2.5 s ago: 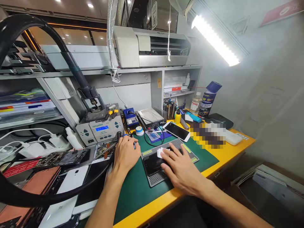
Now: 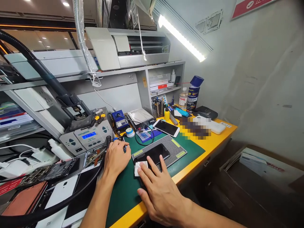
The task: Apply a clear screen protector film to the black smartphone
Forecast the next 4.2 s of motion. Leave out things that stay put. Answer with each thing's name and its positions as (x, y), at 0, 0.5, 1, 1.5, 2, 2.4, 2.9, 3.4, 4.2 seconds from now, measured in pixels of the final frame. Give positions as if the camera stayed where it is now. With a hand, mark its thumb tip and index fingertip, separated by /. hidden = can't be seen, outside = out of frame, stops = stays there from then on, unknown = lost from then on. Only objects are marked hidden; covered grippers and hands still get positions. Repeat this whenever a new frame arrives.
small white cleaning wipe: (139, 168) (160, 160) (163, 154) (157, 147) (136, 161) (150, 152) (144, 155) (134, 161) (158, 151)
right hand: (141, 193)/(137, 169) (163, 176)/(157, 160) (165, 166)/(160, 155) (157, 159)/(155, 149) (134, 177)/(134, 161) (150, 163)/(148, 152) (144, 168)/(142, 156) (132, 178)/(130, 163) (159, 163)/(155, 151)

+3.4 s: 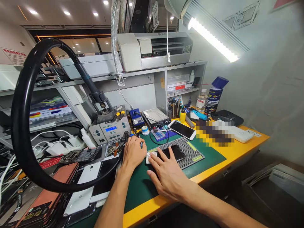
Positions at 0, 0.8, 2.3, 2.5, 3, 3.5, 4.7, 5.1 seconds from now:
small white cleaning wipe: (150, 157) (173, 151) (177, 153) (179, 155) (156, 166) (161, 165) (164, 151) (151, 160)
right hand: (148, 172)/(146, 158) (174, 163)/(170, 151) (179, 168)/(174, 154) (180, 171)/(176, 156) (155, 186)/(152, 167) (163, 184)/(158, 166) (163, 163)/(161, 151) (149, 178)/(147, 161)

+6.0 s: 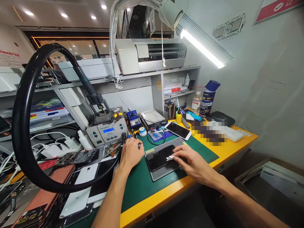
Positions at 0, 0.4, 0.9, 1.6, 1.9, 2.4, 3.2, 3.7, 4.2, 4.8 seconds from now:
small white cleaning wipe: (170, 158) (173, 153) (168, 150) (151, 161) (168, 149) (145, 160) (173, 156) (167, 147) (148, 160) (168, 151)
right hand: (175, 156)/(171, 158) (178, 149)/(172, 145) (173, 161)/(167, 152) (154, 174)/(149, 162) (169, 159)/(165, 150) (144, 176)/(142, 161) (178, 171)/(171, 157) (170, 157)/(166, 147) (150, 174)/(146, 161) (170, 162)/(166, 152)

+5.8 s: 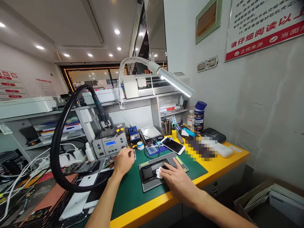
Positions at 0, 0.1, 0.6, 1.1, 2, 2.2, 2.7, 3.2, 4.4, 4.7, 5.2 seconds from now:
small white cleaning wipe: (160, 172) (161, 173) (164, 158) (154, 158) stops
clear screen protector: (150, 132) (150, 132) (150, 132) (150, 132) (150, 132) (150, 132) (151, 132) (153, 131) (145, 146) (141, 147) (141, 146)
left hand: (132, 151)/(134, 153) (128, 149)/(130, 149) (120, 145)/(120, 146) (123, 145)/(123, 145) (134, 147)/(132, 148) (134, 147)/(132, 148) (133, 147)/(132, 148) (133, 146)/(133, 148) (135, 144)/(137, 142) (133, 142)/(136, 143) (132, 141)/(136, 143)
right hand: (167, 180)/(158, 176) (169, 178)/(160, 177) (162, 152)/(163, 156) (157, 145)/(157, 146) (172, 122)/(175, 129) (171, 124)/(173, 131) (159, 137)/(158, 138) (158, 133)/(159, 137) (150, 136)/(150, 139) (144, 147)/(145, 151) (142, 150)/(144, 158)

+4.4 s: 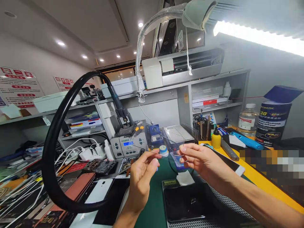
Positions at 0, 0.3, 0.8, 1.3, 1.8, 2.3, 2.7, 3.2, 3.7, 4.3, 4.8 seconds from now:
clear screen protector: (170, 156) (164, 156) (164, 155) (161, 154) (157, 148) (160, 152) (160, 152) (155, 154) (156, 156) (162, 158) (163, 159)
left hand: (156, 158)/(159, 153) (153, 153)/(157, 153) (152, 151)/(157, 153) (142, 148)/(158, 151) (144, 149)/(161, 146) (149, 152)/(163, 146) (148, 153)/(158, 143) (147, 149)/(145, 142) (152, 151)/(147, 142) (160, 159)/(157, 144) (159, 163)/(157, 144)
right hand: (181, 148)/(180, 151) (171, 163)/(172, 169) (168, 170)/(171, 182) (166, 173)/(170, 186) (169, 169)/(172, 180) (172, 173)/(176, 184) (174, 175)/(179, 187) (170, 178)/(165, 162) (170, 167)/(163, 170) (176, 158)/(170, 165) (178, 154)/(173, 160)

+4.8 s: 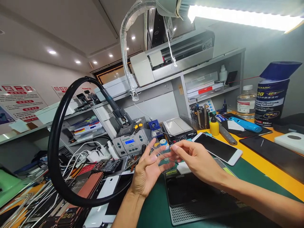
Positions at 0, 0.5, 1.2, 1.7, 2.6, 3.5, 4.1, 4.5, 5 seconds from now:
clear screen protector: (162, 152) (159, 153) (156, 150) (152, 153) (123, 145) (111, 145) (125, 145) (145, 146) (147, 143)
thin clear backing film: hidden (170, 144) (171, 139) (170, 137) (170, 138) (132, 169) hidden hidden hidden
left hand: (156, 156)/(154, 139) (155, 154)/(156, 140) (152, 153)/(155, 142) (147, 153)/(150, 141) (117, 144)/(116, 137) (117, 143)/(105, 138) (137, 148)/(117, 137) (153, 157)/(136, 138) (146, 152)/(134, 137)
right hand: (172, 146)/(169, 152) (173, 145)/(172, 147) (178, 139)/(177, 137) (180, 137)/(178, 136) (180, 140)/(179, 136) (143, 175)/(135, 176) (144, 167)/(146, 159) (154, 149)/(155, 140) (155, 162)/(156, 141)

